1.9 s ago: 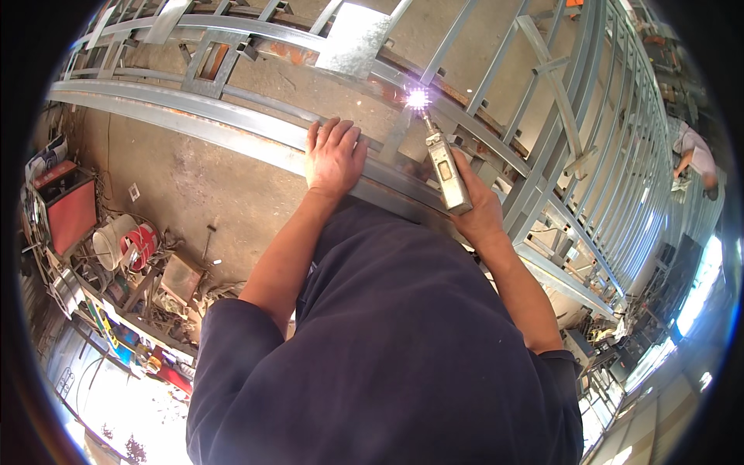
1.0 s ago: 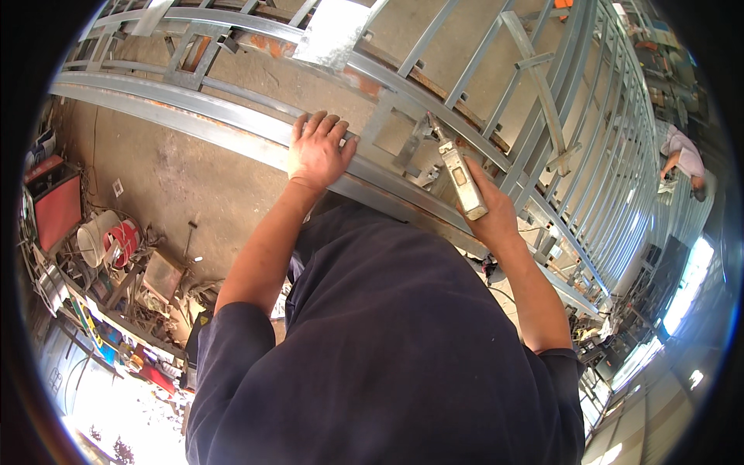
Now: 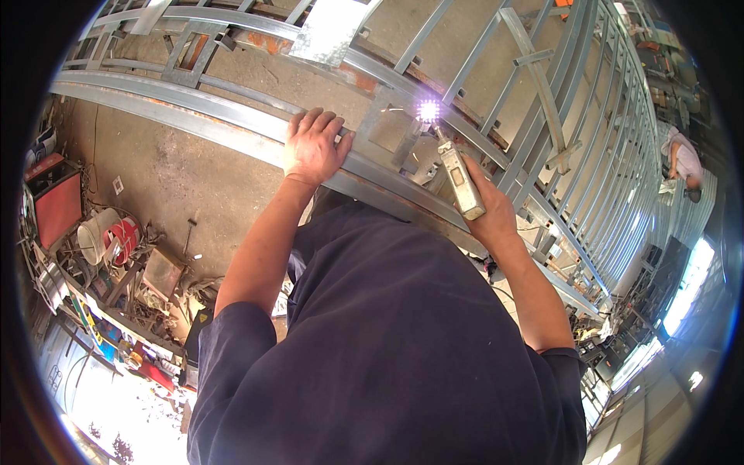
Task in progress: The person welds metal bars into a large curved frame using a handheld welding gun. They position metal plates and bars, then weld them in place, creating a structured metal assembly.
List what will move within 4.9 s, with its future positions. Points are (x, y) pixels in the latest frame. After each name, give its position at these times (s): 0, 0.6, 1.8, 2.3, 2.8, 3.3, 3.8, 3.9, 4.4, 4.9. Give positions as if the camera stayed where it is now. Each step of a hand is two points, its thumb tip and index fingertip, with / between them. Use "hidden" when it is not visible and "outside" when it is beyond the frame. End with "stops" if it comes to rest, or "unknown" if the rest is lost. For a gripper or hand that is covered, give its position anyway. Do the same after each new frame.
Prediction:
handheld welding gun: (459, 178) (471, 186) (439, 148) (440, 149) (444, 151) (474, 166) (472, 171) (472, 172) (474, 172) (476, 177)
left hand: (350, 135)/(339, 119) (342, 131)/(333, 113) (262, 102)/(233, 93) stops
right hand: (458, 205)/(466, 156) (465, 210)/(477, 163) (446, 172)/(429, 157) (446, 172)/(430, 155) (450, 175)/(435, 159) (484, 190)/(468, 172) (482, 195)/(464, 177) (482, 196)/(464, 177) (484, 195)/(466, 178) (486, 201)/(470, 185)

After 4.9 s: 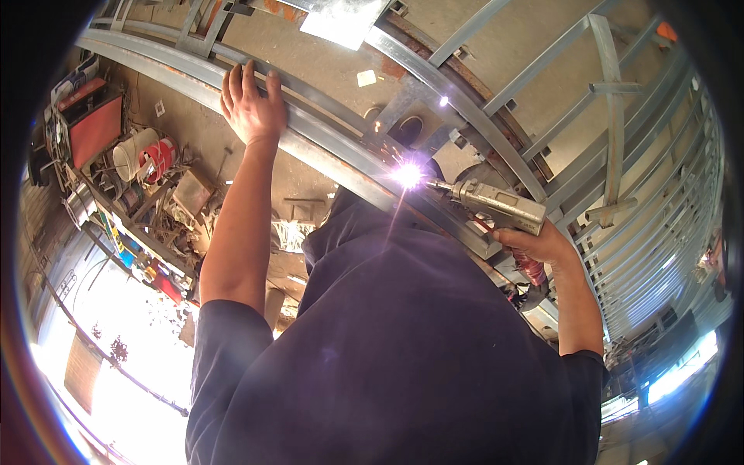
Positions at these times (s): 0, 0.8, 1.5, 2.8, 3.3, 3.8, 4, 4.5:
handheld welding gun: (499, 205) (499, 185) (475, 194) (434, 147) (532, 216) (536, 210) (537, 204) (562, 132)
rectangular galvanized metal plate: (344, 16) (344, 16) (344, 16) (344, 16) (380, 24) outside stops
right hand: (498, 238)/(491, 208) (465, 206)/(473, 196) (426, 209)/(446, 198) (378, 170)/(417, 150) (481, 224)/(495, 219) (500, 220)/(511, 211) (498, 213)/(517, 197) (555, 169)/(556, 155)

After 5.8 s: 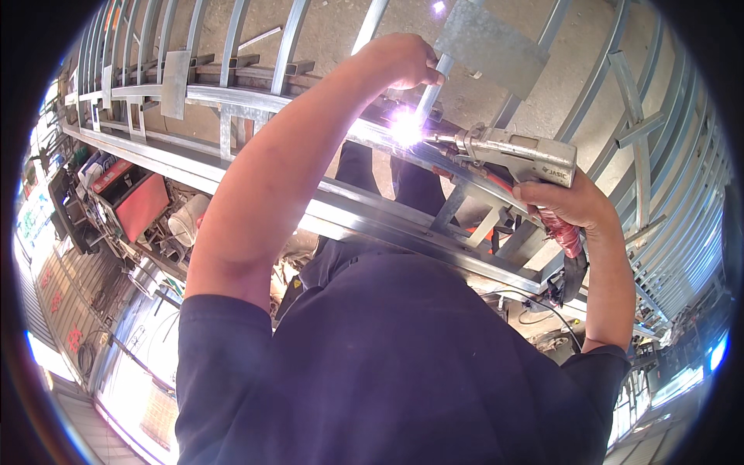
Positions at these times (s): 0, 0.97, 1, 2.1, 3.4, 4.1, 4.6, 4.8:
handheld welding gun: (517, 153) (525, 158) (525, 158) (453, 106) (459, 111) (485, 94) (364, 70) (367, 70)
left hand: (440, 82)/(427, 65) (440, 81)/(427, 69) (441, 81)/(427, 69) (381, 28)/(378, 12) unknown
right hand: (518, 192)/(512, 167) (527, 196)/(521, 173) (527, 197)/(523, 174) (452, 149)/(452, 132) (457, 151)/(457, 131) (465, 172)/(469, 129) (358, 111)/(369, 100) (364, 113)/(372, 101)

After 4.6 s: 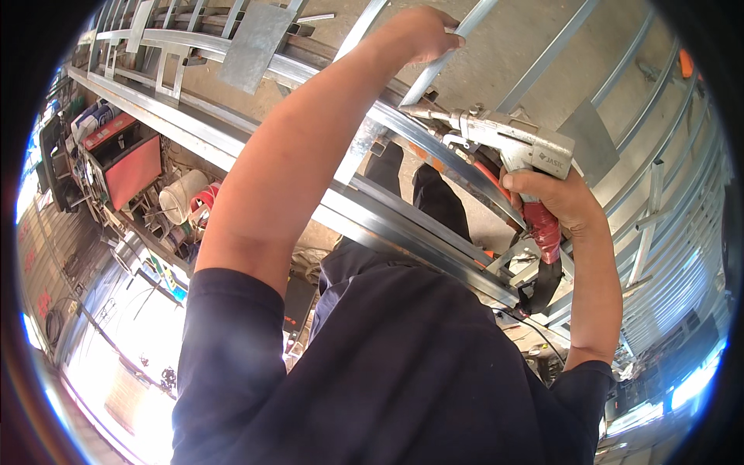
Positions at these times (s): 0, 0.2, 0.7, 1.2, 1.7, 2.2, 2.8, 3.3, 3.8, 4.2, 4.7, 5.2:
handheld welding gun: (518, 138) (518, 138) (520, 138) (523, 140) (525, 144) (541, 154) (460, 74) (454, 77) (453, 78) (459, 79) (467, 83) (470, 87)
left hand: (458, 44)/(445, 24) (456, 43)/(444, 26) (446, 46)/(454, 37) (447, 42)/(454, 32) (447, 45)/(455, 36) (461, 41)/(455, 29) (402, 0)/outside (403, 0)/outside (401, 3)/outside (403, 3)/outside stops
right hand: (509, 178)/(508, 163) (510, 179)/(508, 164) (510, 178)/(510, 162) (513, 180)/(512, 164) (516, 183)/(516, 169) (531, 195)/(529, 177) (452, 119)/(455, 107) (445, 121)/(448, 109) (443, 121)/(445, 104) (449, 125)/(451, 109) (458, 128)/(459, 112) (459, 131)/(459, 111)

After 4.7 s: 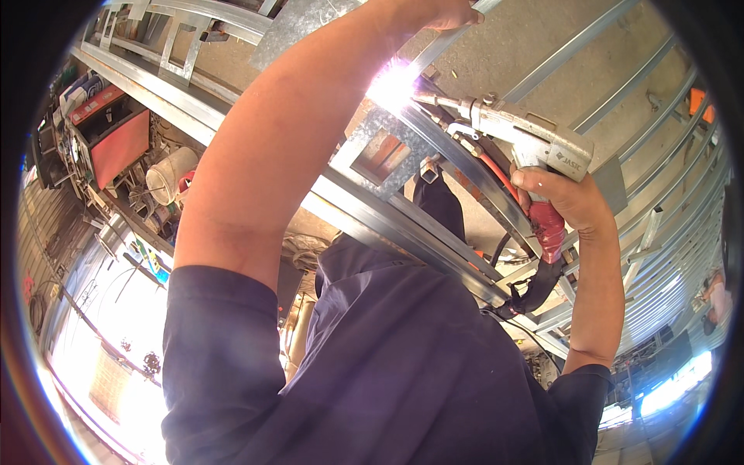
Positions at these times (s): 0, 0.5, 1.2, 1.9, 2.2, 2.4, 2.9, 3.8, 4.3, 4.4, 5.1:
handheld welding gun: (532, 135) (536, 141) (566, 193) (519, 59) (462, 46) (468, 49) (474, 52) (468, 61) (469, 61) (471, 62) (476, 68)
rectangular galvanized metal plate: (293, 26) (293, 26) (316, 35) (292, 34) (265, 27) (263, 25) (250, 6) stops
left hand: (473, 20)/(465, 2) (470, 20)/(461, 2) (325, 2)/outside (240, 51)/(227, 34) (225, 51)/(213, 37) (233, 37)/(218, 26) outside stops
right hand: (519, 180)/(515, 157) (521, 184)/(517, 158) (544, 239)/(544, 212) (508, 118)/(504, 102) (451, 98)/(452, 89) (453, 102)/(454, 92) (460, 104)/(459, 91) (451, 112)/(451, 95) (451, 112)/(451, 93) (453, 114)/(453, 95) (460, 121)/(459, 101)

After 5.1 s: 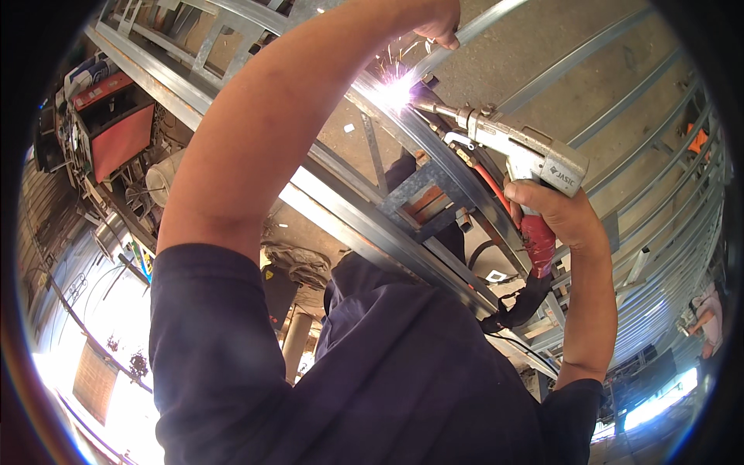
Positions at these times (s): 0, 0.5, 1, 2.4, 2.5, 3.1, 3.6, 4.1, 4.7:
handheld welding gun: (530, 148) (568, 194) (534, 290) (437, 248) (437, 249) (440, 245) (439, 250) (443, 254) (471, 293)
left hand: (448, 42)/(443, 30) (453, 17)/(441, 4) (414, 189)/(408, 155) (419, 183)/(424, 145) (420, 183)/(425, 146) (422, 185)/(425, 147) (424, 184)/(426, 147) (421, 183)/(425, 146) (434, 209)/(420, 147)
right hand: (512, 194)/(508, 171) (544, 241)/(537, 222) (507, 312)/(509, 299) (422, 264)/(453, 236) (422, 264)/(453, 237) (429, 261)/(457, 232) (425, 263)/(454, 238) (427, 267)/(458, 241) (456, 304)/(486, 283)

